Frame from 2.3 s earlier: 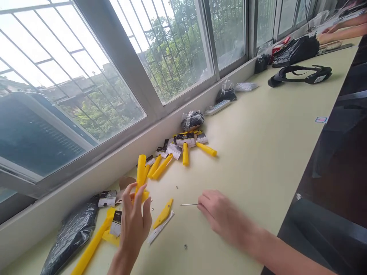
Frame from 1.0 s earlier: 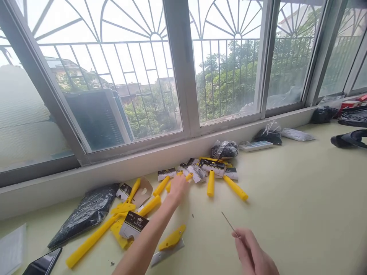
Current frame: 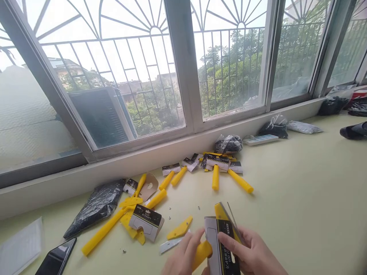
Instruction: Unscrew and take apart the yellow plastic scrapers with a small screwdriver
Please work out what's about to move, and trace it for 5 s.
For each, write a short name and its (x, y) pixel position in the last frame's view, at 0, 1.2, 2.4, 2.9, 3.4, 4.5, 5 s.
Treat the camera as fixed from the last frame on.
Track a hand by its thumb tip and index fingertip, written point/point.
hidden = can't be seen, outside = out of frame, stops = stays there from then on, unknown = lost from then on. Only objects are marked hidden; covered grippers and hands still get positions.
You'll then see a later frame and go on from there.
small screwdriver: (235, 223) (240, 219) (226, 229) outside hidden (202, 235) (197, 227)
yellow scraper with blade: (208, 247) (218, 248) (212, 258) (142, 250) outside (182, 252) (174, 245)
black and white cardboard sleeve: (222, 246) (211, 264) (124, 210) stops
yellow plastic clamp plate: (180, 229) (180, 229) (180, 229) (180, 229) (169, 202) stops
loose metal scraper blade: (171, 244) (171, 244) (171, 244) (171, 244) (170, 210) stops
small metal screw: hidden hidden hidden (141, 228) (160, 249) (181, 230) (174, 224)
left hand: (205, 266)/(203, 228) (195, 263)/(198, 273) (210, 256)/(216, 249) (140, 244)/(141, 260) (167, 269)/(168, 258) (186, 241)/(173, 220) (180, 236)/(166, 218)
right hand: (217, 230)/(216, 240) (227, 224)/(237, 245) (216, 233)/(220, 256) outside (176, 213)/(171, 207) (204, 230)/(203, 247) (198, 220)/(210, 240)

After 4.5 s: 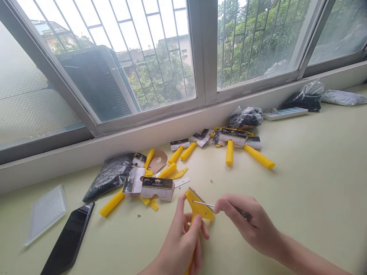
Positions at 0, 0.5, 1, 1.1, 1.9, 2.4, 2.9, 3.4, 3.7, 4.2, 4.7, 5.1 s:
small screwdriver: (219, 207) (212, 199) (210, 202) (212, 204) (214, 225) (211, 212) (195, 185) (196, 183) (197, 184) (200, 196) (196, 194) (197, 197)
yellow scraper with blade: (195, 220) (186, 213) (186, 213) (186, 214) (179, 214) (181, 212) (181, 211) stops
small metal screw: (193, 201) (186, 195) (187, 195) (187, 196) (175, 190) (179, 192) stops
left hand: (200, 211)/(184, 192) (193, 206)/(177, 189) (193, 207)/(176, 188) (194, 207)/(177, 187) (188, 198)/(182, 196) (189, 199)/(186, 193) (188, 199)/(186, 192) (189, 199)/(187, 195) (189, 199)/(187, 194) (189, 200)/(185, 189) (187, 200)/(177, 184) (188, 200)/(178, 184)
right hand: (222, 204)/(219, 218) (214, 193)/(226, 211) (216, 209)/(220, 222) (220, 209)/(218, 218) (213, 182)/(209, 180) (216, 211)/(223, 225) (199, 185)/(199, 184) (200, 185)/(200, 184) (201, 186)/(200, 186) (200, 186)/(211, 205) (208, 193)/(210, 208) (198, 192)/(211, 212)

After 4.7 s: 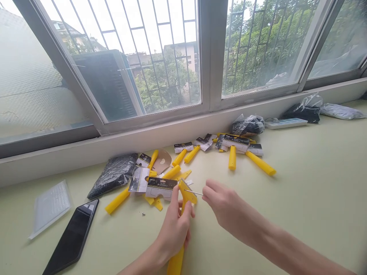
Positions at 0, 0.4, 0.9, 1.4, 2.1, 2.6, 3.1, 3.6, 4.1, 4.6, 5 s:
small screwdriver: (202, 195) (203, 198) (206, 192) (203, 194) (209, 194) (210, 192) (209, 193) (208, 195) (208, 194) (213, 191) (208, 192)
right hand: (213, 195)/(216, 209) (204, 194)/(216, 213) (215, 194)/(205, 198) (206, 192)/(215, 208) (208, 196)/(208, 206) (207, 192)/(212, 200) (209, 193)/(217, 200) (210, 194)/(217, 210) (208, 194)/(215, 211) (213, 191)/(215, 196) (208, 190)/(215, 205)

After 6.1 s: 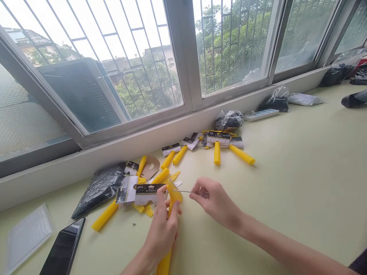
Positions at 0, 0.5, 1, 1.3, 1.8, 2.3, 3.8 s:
small screwdriver: (193, 192) (191, 193) (198, 188) (198, 192) (201, 187) (201, 183) (193, 201)
yellow scraper with blade: (172, 209) (171, 209) (168, 196) (168, 197) (170, 196) (169, 194) (154, 193)
black and white cardboard sleeve: (149, 194) (149, 194) (143, 195) (143, 195) (139, 197) stops
small metal screw: (173, 189) (172, 190) hidden hidden hidden hidden (186, 173)
left hand: (180, 199)/(172, 190) (179, 199)/(171, 188) (171, 200)/(170, 186) (169, 201)/(172, 188) (162, 210)/(179, 194) (163, 208)/(175, 194) (160, 186)/(158, 176)
right hand: (191, 192)/(196, 198) (190, 193)/(195, 200) (202, 186)/(206, 195) (202, 188)/(207, 198) (206, 185)/(212, 193) (204, 181)/(207, 191) (193, 203)/(199, 213)

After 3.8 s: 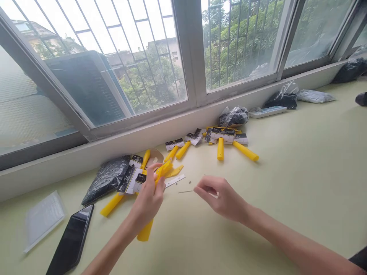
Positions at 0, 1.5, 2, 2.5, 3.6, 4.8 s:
small screwdriver: (196, 191) (206, 193) (204, 196) (204, 195) (205, 195) (202, 195)
yellow scraper with blade: (159, 183) (174, 205) stops
left hand: (164, 176)/(163, 167) (186, 195)/(181, 199) (190, 198)/(187, 197) (189, 198)/(186, 199) (190, 199)/(187, 196) (189, 197)/(186, 199)
right hand: (196, 193)/(202, 203) (208, 191)/(212, 201) (205, 194)/(211, 204) stops

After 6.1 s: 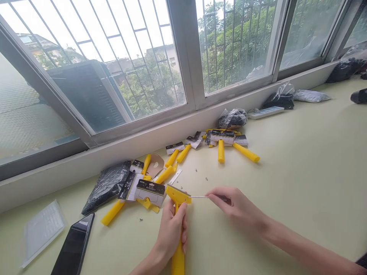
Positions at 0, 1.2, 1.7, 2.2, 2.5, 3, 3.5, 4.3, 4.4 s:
right hand: (210, 192)/(211, 206) (209, 197)/(213, 211) (207, 196)/(214, 203) (206, 196)/(214, 202) (206, 197)/(215, 207) (207, 197)/(211, 208) (208, 197)/(215, 211) (208, 199)/(214, 213) (207, 199)/(210, 211)

